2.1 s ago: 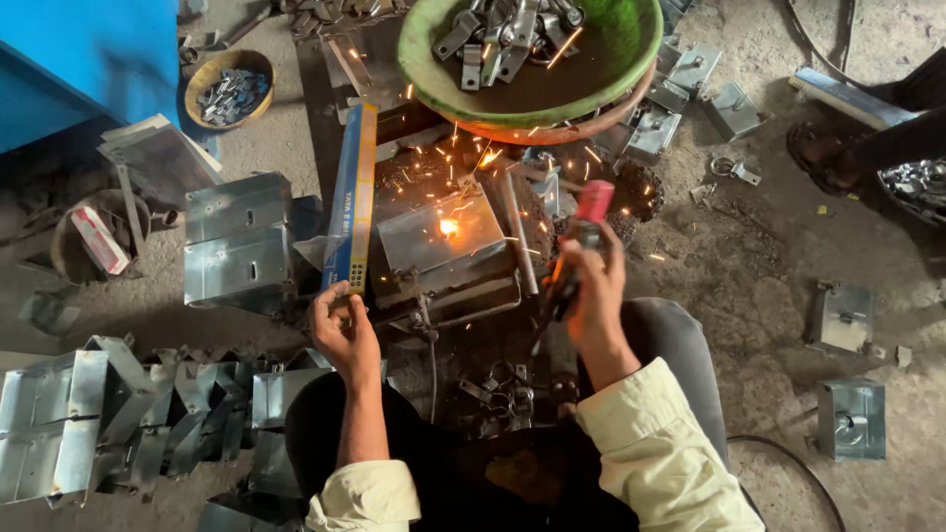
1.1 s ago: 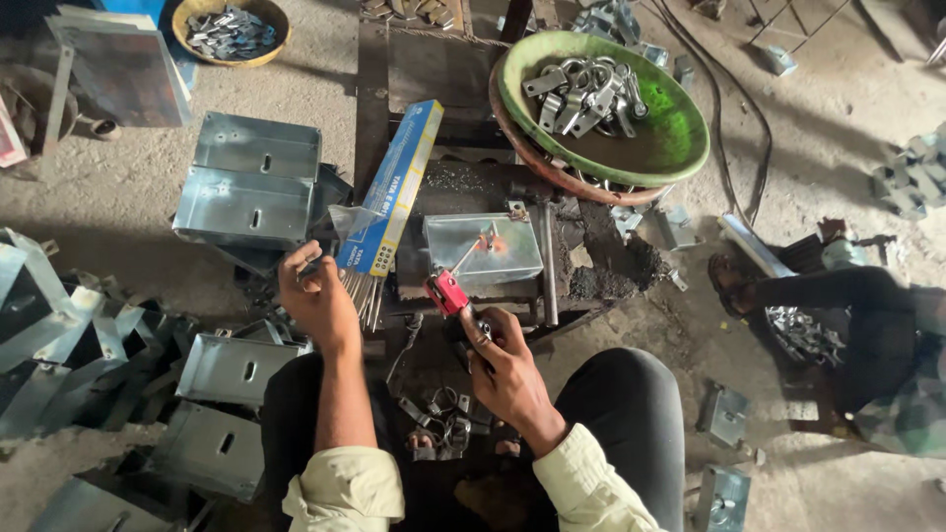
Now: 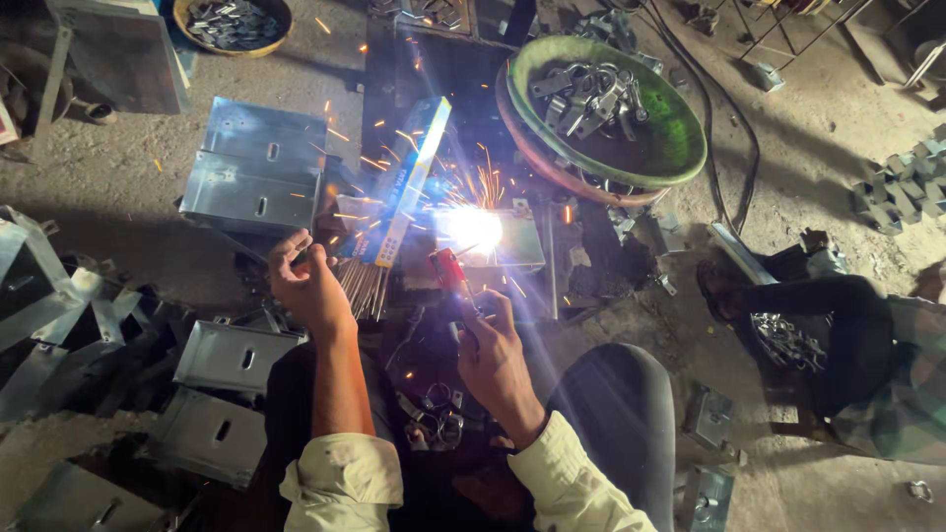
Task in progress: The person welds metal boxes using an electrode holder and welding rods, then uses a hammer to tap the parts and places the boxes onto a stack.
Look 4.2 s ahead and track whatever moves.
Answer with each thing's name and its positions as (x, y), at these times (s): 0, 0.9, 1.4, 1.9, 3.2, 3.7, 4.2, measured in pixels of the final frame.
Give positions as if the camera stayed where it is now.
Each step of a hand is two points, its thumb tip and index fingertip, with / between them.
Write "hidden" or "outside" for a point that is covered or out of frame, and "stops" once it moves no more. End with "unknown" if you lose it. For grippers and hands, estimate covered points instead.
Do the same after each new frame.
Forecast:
red and black electrode holder: (460, 293) (463, 290) (739, 353) hidden (674, 439) (674, 439) hidden
galvanized metal box: (489, 239) (489, 239) (489, 239) (496, 243) hidden (755, 277) hidden
left hand: (317, 247)/(305, 233) (305, 250)/(294, 239) (356, 251)/(345, 225) (444, 287)/(421, 200) (475, 374)/(473, 347) (462, 382)/(464, 361) (250, 384)/(239, 373)
right hand: (468, 336)/(457, 292) (468, 331)/(462, 284) (700, 363)/(707, 349) (687, 448)/(669, 453) (710, 498)/(699, 499) (831, 330)/(823, 317) (590, 300)/(574, 294)

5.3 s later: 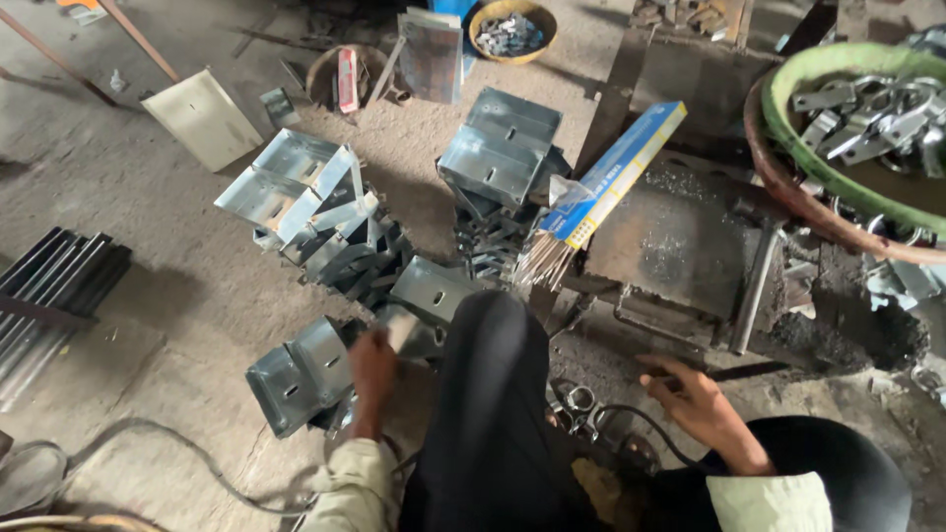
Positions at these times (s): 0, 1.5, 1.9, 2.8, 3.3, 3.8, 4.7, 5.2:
galvanized metal box: (435, 293) (664, 311) (667, 306) (683, 304) (677, 291) (670, 286) (670, 304) (678, 237)
metal ring latch with tab: hidden hidden hidden (928, 207) (641, 323) (664, 292) (661, 312) (672, 273)
steel-handled hammer: (757, 281) (757, 281) (757, 281) (757, 281) (757, 281) (757, 281) (773, 279) (738, 302)
left hand: (384, 337)/(386, 337) (681, 376)/(668, 360) (684, 343)/(675, 330) (688, 328)/(695, 320) (643, 290)/(637, 308) (676, 303)/(667, 290) (664, 364)/(673, 343) (703, 212)/(663, 231)
right hand: (643, 383)/(640, 358) (835, 141)/(863, 102) (843, 173)/(852, 145) (902, 220)/(889, 216) (656, 343)/(655, 303) (671, 300)/(679, 277) (745, 316)/(776, 303) (723, 327)/(726, 320)

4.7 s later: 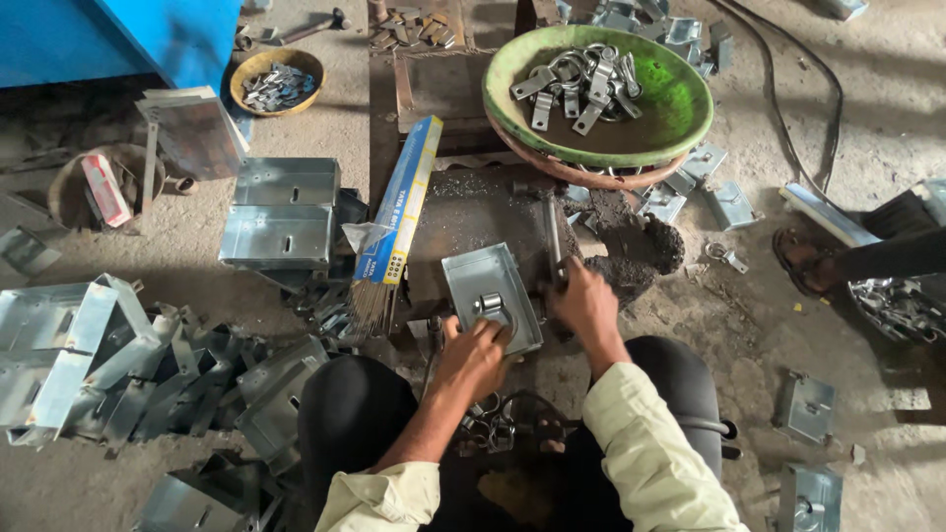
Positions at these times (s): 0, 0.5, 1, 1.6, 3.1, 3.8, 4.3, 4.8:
red and black electrode holder: (729, 440) (729, 440) (729, 440) (729, 440) (729, 440) (729, 440) (729, 440) (750, 380)
galvanized metal box: (491, 299) (462, 243) (458, 228) (461, 223) (461, 249) (463, 252) (467, 247) (466, 244)
metal ring latch with tab: (489, 307) (475, 273) hidden hidden (457, 237) (460, 238) (462, 230) (462, 230)
steel-handled hammer: (556, 239) (548, 267) (557, 275) (503, 278) (563, 241) (538, 248) stops
left hand: (506, 355)/(505, 332) (464, 217)/(446, 244) (451, 173)/(436, 189) (457, 170)/(443, 192) (450, 273)/(434, 273) (450, 235)/(454, 223) (459, 226)/(454, 219) (459, 227)/(455, 219)
right hand: (548, 281)/(565, 259) (541, 295)/(545, 287) (546, 330)/(556, 297) (506, 312)/(515, 267) (537, 305)/(548, 259) (556, 292)/(557, 253) (747, 479)/(745, 488) (791, 388)/(772, 366)

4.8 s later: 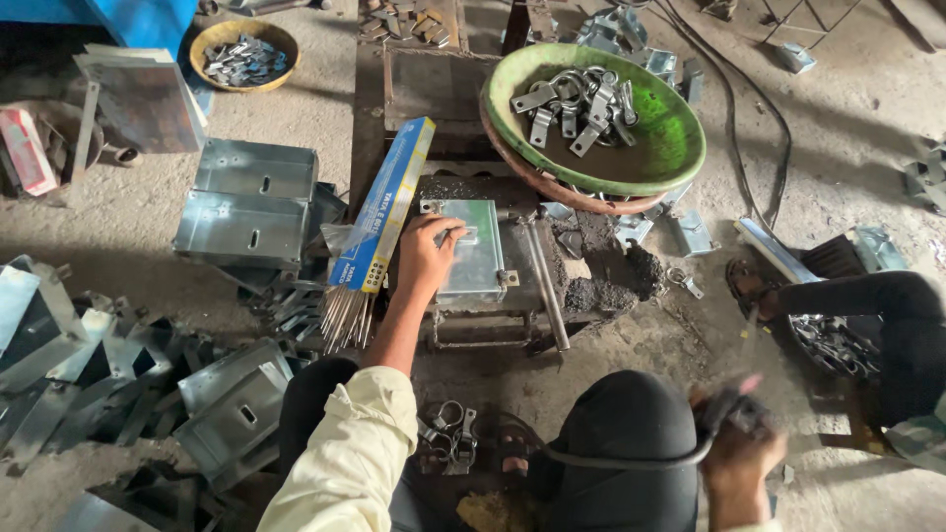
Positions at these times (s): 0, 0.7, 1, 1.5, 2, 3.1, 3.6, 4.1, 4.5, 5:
red and black electrode holder: (730, 409) (563, 288) (532, 299) (527, 300) (529, 299) (534, 294) (547, 291) (534, 289) stops
right hand: (758, 416)/(740, 394) (517, 323)/(565, 296) (489, 339)/(540, 302) (486, 343)/(534, 305) (488, 342)/(535, 305) (502, 342)/(540, 300) (504, 337)/(546, 299) (496, 337)/(539, 296) (501, 336)/(538, 294) (508, 333)/(548, 295)

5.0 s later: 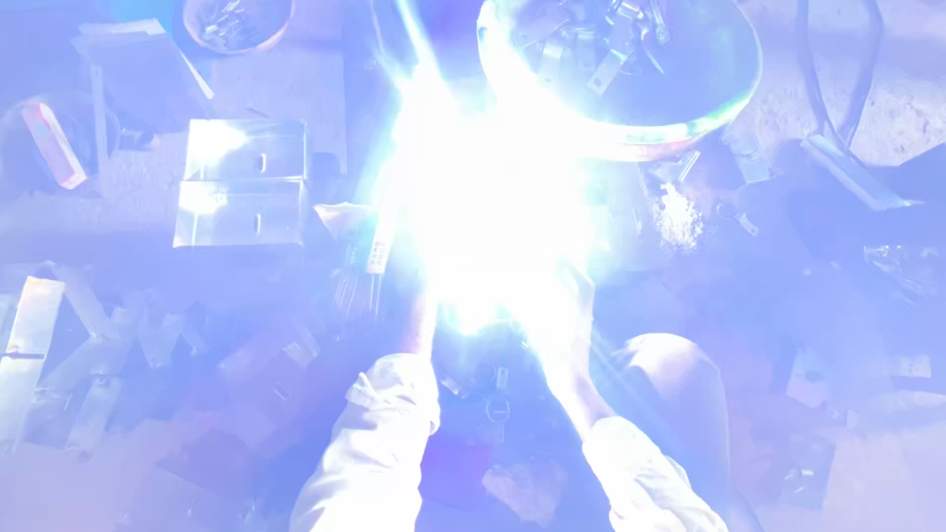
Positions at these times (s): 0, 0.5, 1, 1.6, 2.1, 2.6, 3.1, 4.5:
red and black electrode holder: (544, 269) (569, 273) (746, 330) (706, 415) (746, 425) stops
galvanized metal box: (474, 219) (474, 218) (485, 214) (480, 192) (494, 247) (551, 305) (547, 300) (493, 289)
metal ring latch with tab: (474, 200) (474, 200) (474, 200) (467, 175) (506, 219) (554, 276) (542, 310) (492, 308)
left hand: (463, 195)/(467, 190) (463, 196)/(461, 187) (485, 239)/(435, 214) (510, 243)/(420, 225) (426, 260)/(456, 249) (453, 333)/(529, 329) (469, 334)/(532, 320) (432, 339)/(511, 317)
right hand: (526, 308)/(574, 260) (542, 305)/(585, 268) (789, 342)/(737, 319) (728, 414)/(720, 419) (636, 311)/(635, 288) (569, 263)/(628, 224) (537, 347)/(562, 337) (533, 351)/(528, 330)

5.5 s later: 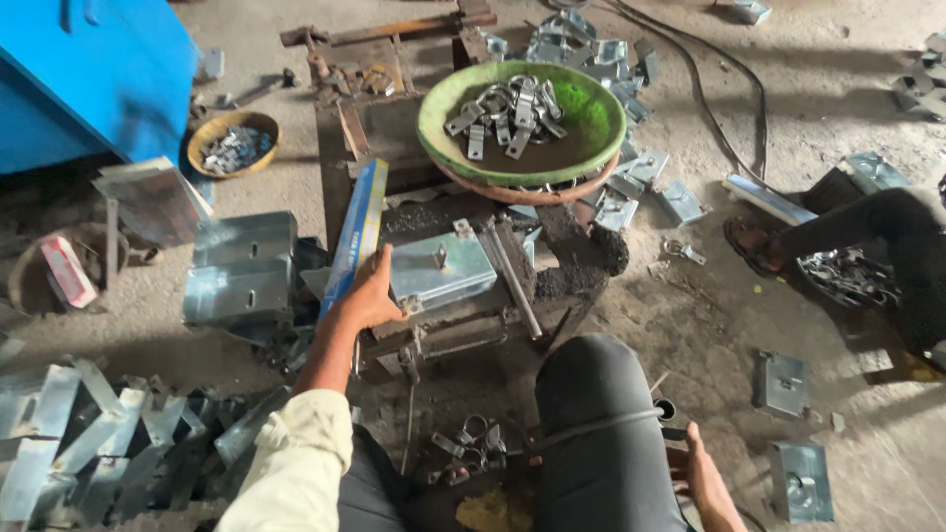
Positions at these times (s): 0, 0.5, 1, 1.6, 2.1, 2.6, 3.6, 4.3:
red and black electrode holder: (668, 420) (675, 309) (497, 298) (517, 313) (498, 313) (498, 314) (499, 312) (450, 331)
metal ring latch with tab: (440, 260) (432, 280) stops
left hand: (407, 321)/(386, 243) (390, 339)/(361, 299) (503, 483)/(501, 457) (485, 486)/(483, 455) (488, 486)/(486, 451) (486, 484)/(486, 454) (488, 487)/(485, 453) (493, 488)/(488, 453)
right hand: (692, 423)/(657, 446) (688, 316)/(665, 299) (479, 336)/(515, 290) (492, 350)/(534, 308) (476, 354)/(513, 311) (479, 352)/(513, 308) (484, 347)/(514, 303) (476, 378)/(469, 334)

